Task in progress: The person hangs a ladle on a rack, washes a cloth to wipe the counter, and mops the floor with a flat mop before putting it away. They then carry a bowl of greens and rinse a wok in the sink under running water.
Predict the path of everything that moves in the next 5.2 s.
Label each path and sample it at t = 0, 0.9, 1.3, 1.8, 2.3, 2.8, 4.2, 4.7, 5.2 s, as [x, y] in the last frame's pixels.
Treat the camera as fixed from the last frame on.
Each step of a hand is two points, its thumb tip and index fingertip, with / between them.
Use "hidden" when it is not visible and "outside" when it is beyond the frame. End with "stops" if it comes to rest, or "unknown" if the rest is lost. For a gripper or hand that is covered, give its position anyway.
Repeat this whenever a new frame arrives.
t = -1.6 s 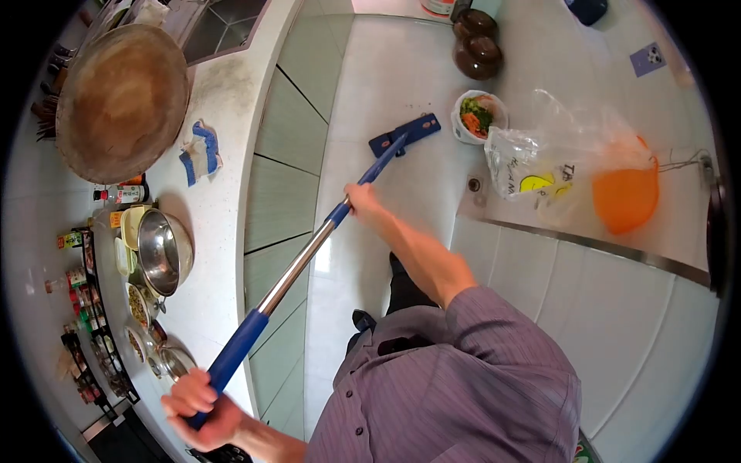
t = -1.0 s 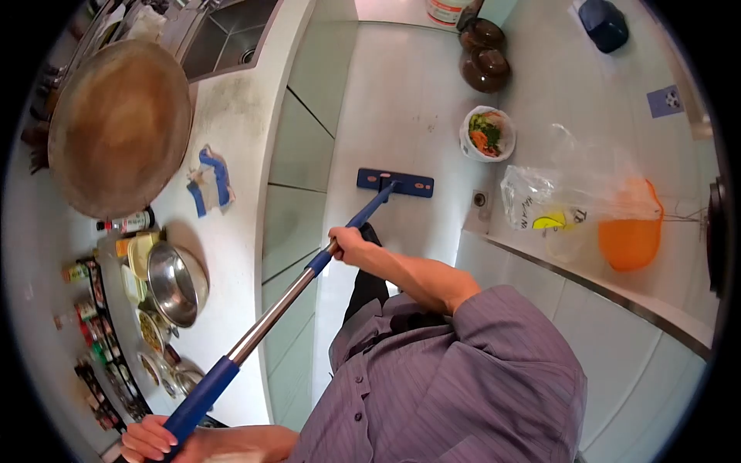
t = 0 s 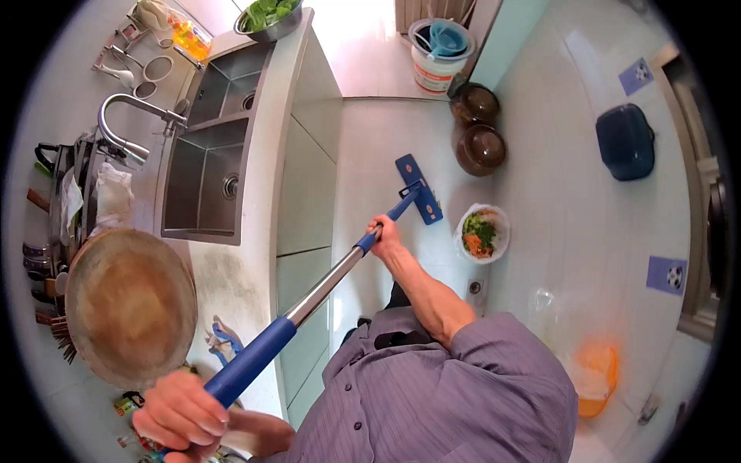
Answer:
blue flat mop: [344, 265] [280, 91] [289, 76] [332, 78] [344, 66] [361, 71] [360, 168] [395, 171] [395, 160]
left hand: outside/[181, 443] [118, 73]/[127, 90] [145, 25]/[145, 42] [190, 20]/[174, 41] outside/[173, 19] outside/[186, 7] [44, 107]/[57, 162] unknown
right hand: [375, 213]/[376, 217] [313, 110]/[316, 113] [323, 101]/[325, 104] [365, 103]/[365, 106] [371, 93]/[371, 100] [388, 102]/[387, 108] [369, 178]/[373, 188] [394, 179]/[396, 188] [393, 173]/[401, 181]

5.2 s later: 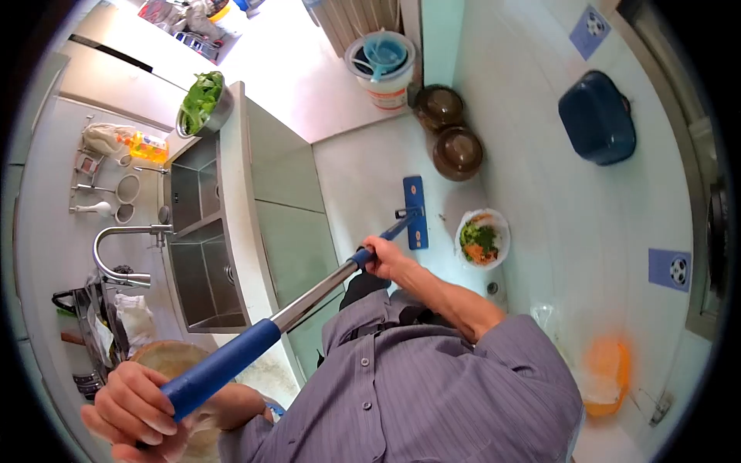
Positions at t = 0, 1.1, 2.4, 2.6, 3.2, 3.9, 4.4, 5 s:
blue flat mop: [336, 279] [222, 118] [236, 7] [232, 2] outside [176, 26] [172, 24] [188, 3]
left hand: [123, 462]/[136, 444] [94, 145]/[109, 157] outside outside outside outside outside outside
right hand: [364, 240]/[372, 245] [269, 122]/[273, 125] [253, 26]/[254, 27] [249, 21]/[250, 22] [240, 11]/[241, 12] [194, 56]/[196, 57] [186, 53]/[187, 53] [202, 29]/[203, 29]

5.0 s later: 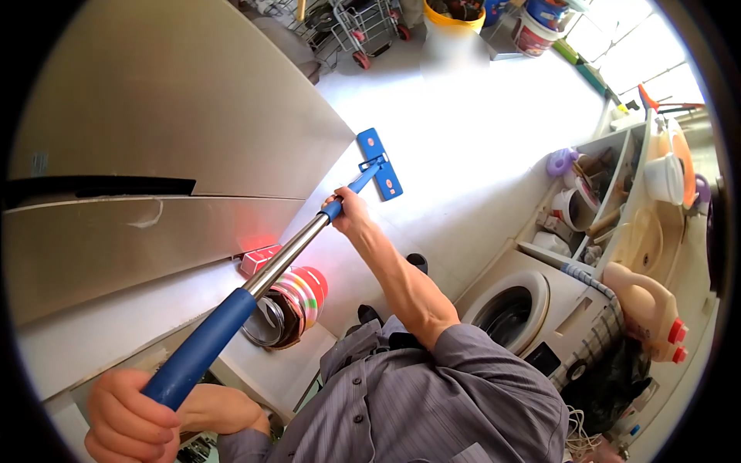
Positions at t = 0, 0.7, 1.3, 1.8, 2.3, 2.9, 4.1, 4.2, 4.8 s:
blue flat mop: [308, 234] [356, 170] [347, 68] [343, 16] outside outside [476, 111] [493, 108] [583, 59]
left hand: outside/[145, 458] [187, 448]/[208, 406] unknown
right hand: [335, 190]/[338, 192] [384, 141]/[384, 146] unknown

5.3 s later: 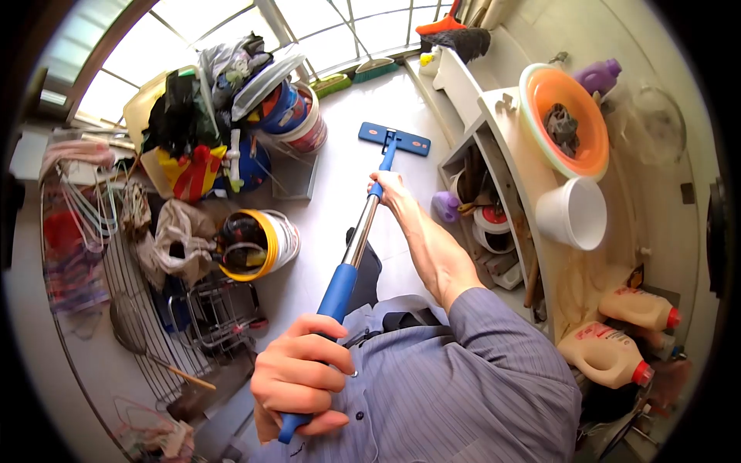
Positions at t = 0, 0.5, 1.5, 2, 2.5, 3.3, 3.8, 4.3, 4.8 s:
blue flat mop: [366, 216] [358, 103] [365, 23] [316, 20] [287, 7] [215, 40] outside [325, 1] outside
left hand: [359, 419]/[323, 400] [288, 146]/[270, 135] outside outside unknown
right hand: [372, 174]/[373, 175] [375, 105]/[377, 107] [385, 72]/[388, 74] [335, 65]/[334, 68] [313, 59]/[307, 64] [210, 23]/[200, 30] outside [376, 18]/[375, 22] outside

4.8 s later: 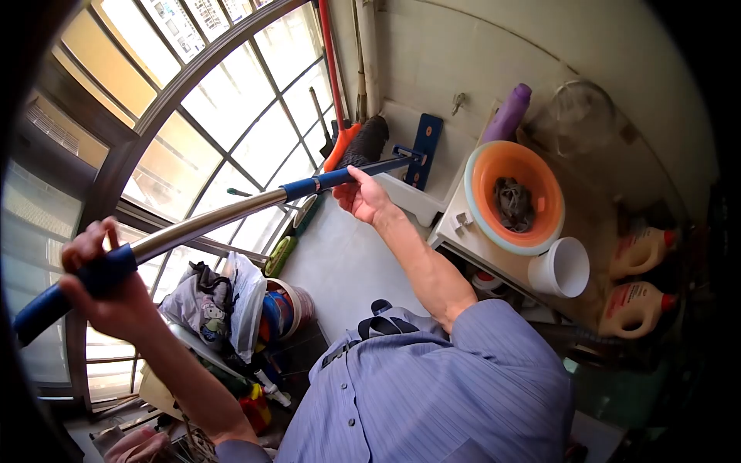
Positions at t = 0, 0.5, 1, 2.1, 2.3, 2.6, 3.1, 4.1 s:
blue flat mop: [272, 198] [233, 197] [172, 192] [249, 65] [312, 10] outside outside outside
left hand: [71, 283]/[86, 261] [43, 224]/[74, 245] [19, 213]/[32, 230] [136, 33]/[139, 24] [229, 32]/[230, 24] [271, 57]/[276, 56] [300, 80]/[303, 81] [301, 120]/[304, 122]
right hand: [350, 167]/[341, 180] [311, 173]/[303, 184] [272, 210]/[273, 175] [294, 110]/[303, 87] [327, 76]/[338, 57] [369, 38]/[379, 34] [374, 32]/[385, 31] [351, 32]/[365, 35]

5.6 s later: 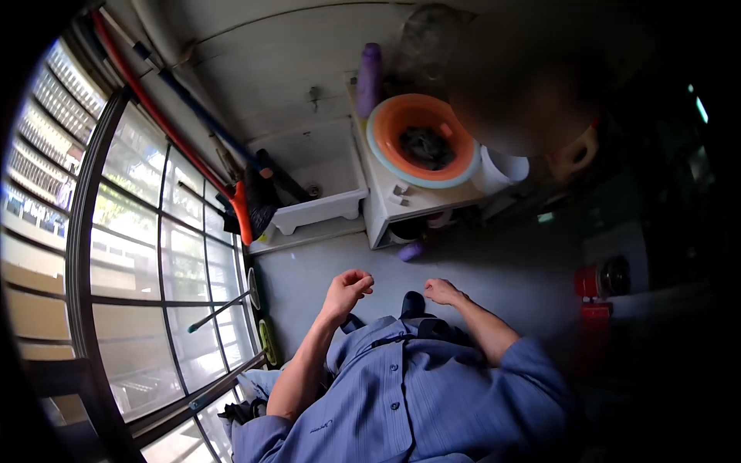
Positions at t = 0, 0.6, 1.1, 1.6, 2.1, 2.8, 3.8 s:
left hand: [369, 279]/[371, 281] [494, 280]/[488, 280] [548, 261]/[541, 261] [594, 224]/[590, 226] [616, 220]/[613, 221] [632, 204]/[630, 205] [631, 191]/[629, 192]
right hand: [424, 294]/[426, 289] [509, 344]/[511, 341] [530, 322]/[528, 322] [568, 311]/[567, 312] [578, 296]/[579, 295] [617, 250]/[615, 253] [624, 238]/[622, 240]

